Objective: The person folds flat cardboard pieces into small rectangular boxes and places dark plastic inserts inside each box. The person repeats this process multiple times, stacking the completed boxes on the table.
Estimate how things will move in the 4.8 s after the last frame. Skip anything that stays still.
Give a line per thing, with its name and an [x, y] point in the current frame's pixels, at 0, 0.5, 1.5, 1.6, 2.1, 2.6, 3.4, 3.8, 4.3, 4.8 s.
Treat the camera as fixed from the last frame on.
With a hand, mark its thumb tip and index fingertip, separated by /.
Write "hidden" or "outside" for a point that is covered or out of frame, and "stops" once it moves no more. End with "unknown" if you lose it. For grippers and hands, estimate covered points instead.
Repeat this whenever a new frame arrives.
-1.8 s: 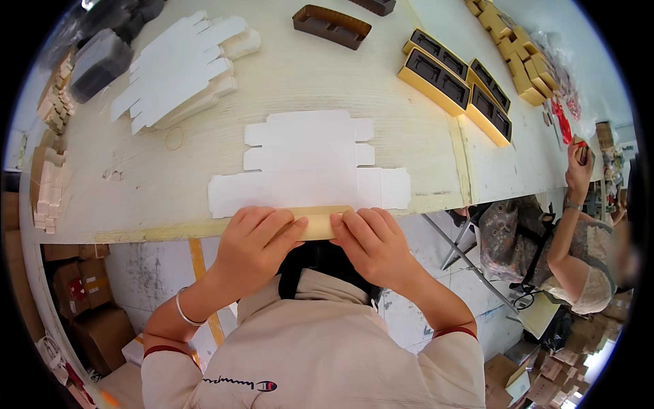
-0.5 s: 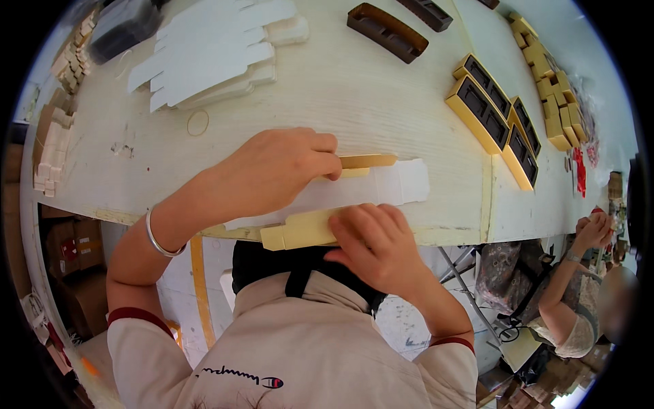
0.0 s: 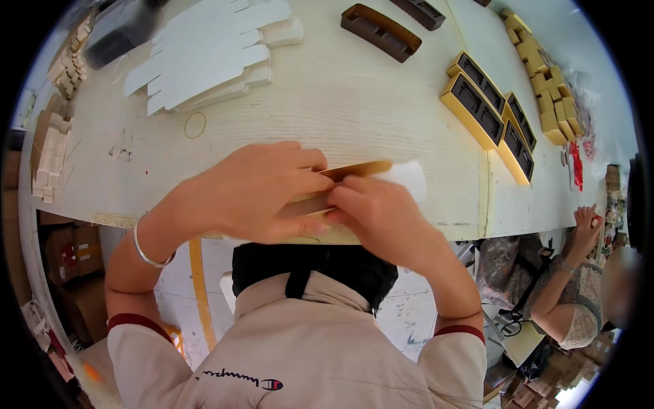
gold and white cardboard box: [327, 194] [331, 191] [329, 170] [329, 172] [329, 157] [328, 156] [346, 144] [344, 144] [345, 147] [332, 176]
left hand: [306, 207]/[317, 189] [292, 245]/[324, 189] [322, 222]/[317, 218] [323, 221]/[316, 217] [324, 213]/[330, 202] [325, 220]/[339, 196] [322, 207]/[334, 183] [320, 206]/[331, 192] [316, 205]/[321, 200] [279, 216]/[279, 207]
right hand: [332, 220]/[339, 212] [361, 197]/[363, 180] [350, 257]/[337, 238] [350, 257]/[339, 239] [348, 223]/[351, 214] [349, 223]/[348, 194] [349, 212]/[350, 186] [354, 211]/[353, 191] [347, 216]/[351, 206] [366, 212]/[364, 182]

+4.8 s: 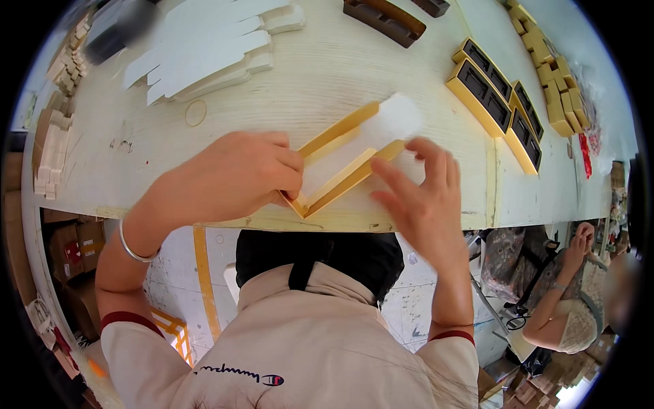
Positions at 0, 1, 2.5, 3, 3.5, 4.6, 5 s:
gold and white cardboard box: [337, 162] [327, 165] [327, 159] [324, 160] [325, 159] [346, 173] [317, 175]
left hand: [283, 202]/[283, 193] [308, 219]/[313, 210] [323, 218]/[322, 201] [322, 230]/[318, 210] [310, 220]/[313, 212] [319, 229]/[314, 223] [291, 229]/[277, 209]
right hand: [373, 199]/[371, 167] [341, 220]/[346, 215] [338, 218]/[335, 192] [337, 225]/[341, 194] [332, 219]/[337, 206] [355, 132]/[363, 128] [355, 85]/[380, 89]

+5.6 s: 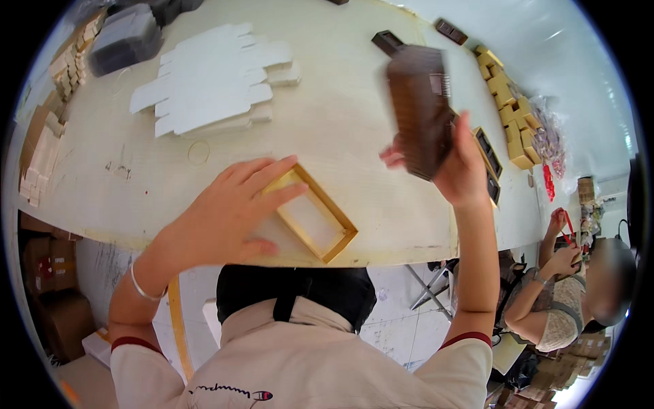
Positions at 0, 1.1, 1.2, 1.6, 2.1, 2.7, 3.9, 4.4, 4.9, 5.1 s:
gold and white cardboard box: [310, 213] [334, 229] [330, 228] [326, 225] [332, 222] [422, 136] [429, 130] stops
dark brown plastic insert: [420, 110] [335, 224] [330, 223] [326, 222] [331, 220] [424, 131] [433, 126] stops
gold and white cardboard box blank: [209, 79] [209, 79] [209, 79] [209, 79] [209, 79] [209, 79] [201, 68] [200, 61] [309, 216] [317, 209]
left hand: [273, 243]/[300, 196] [300, 251]/[317, 187] [297, 255]/[318, 189] [287, 255]/[313, 204] [300, 250]/[332, 208] [332, 352]/[363, 272] outside outside [282, 267]/[294, 251] [286, 262]/[293, 246]
right hand: [455, 119]/[404, 119] [364, 254]/[358, 225] [361, 252]/[354, 224] [369, 250]/[355, 233] [348, 252]/[352, 210] [427, 164]/[438, 143] [242, 102]/[242, 97] [279, 71]/[274, 65] [344, 267]/[347, 257] [333, 252]/[339, 236]

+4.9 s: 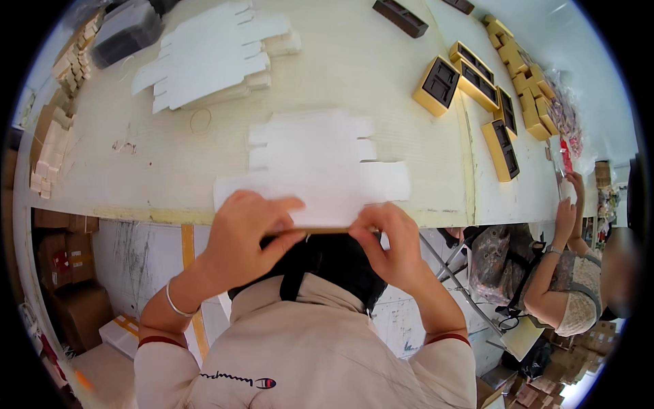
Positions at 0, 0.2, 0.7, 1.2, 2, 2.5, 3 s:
gold and white cardboard box blank: [312, 174] [320, 167] [314, 181] [320, 176] [321, 199] [319, 187] [337, 186]
left hand: [286, 232]/[297, 212] [290, 227]/[297, 209] [296, 234]/[299, 226] [282, 195]/[293, 179] [289, 186]/[307, 181] [312, 216]/[305, 193] [291, 248]/[313, 209]
right hand: [352, 232]/[355, 220] [341, 216]/[346, 198] [342, 238]/[339, 229] [314, 253]/[308, 194] [340, 236]/[336, 221] [372, 178]/[372, 162] [345, 246]/[356, 220]

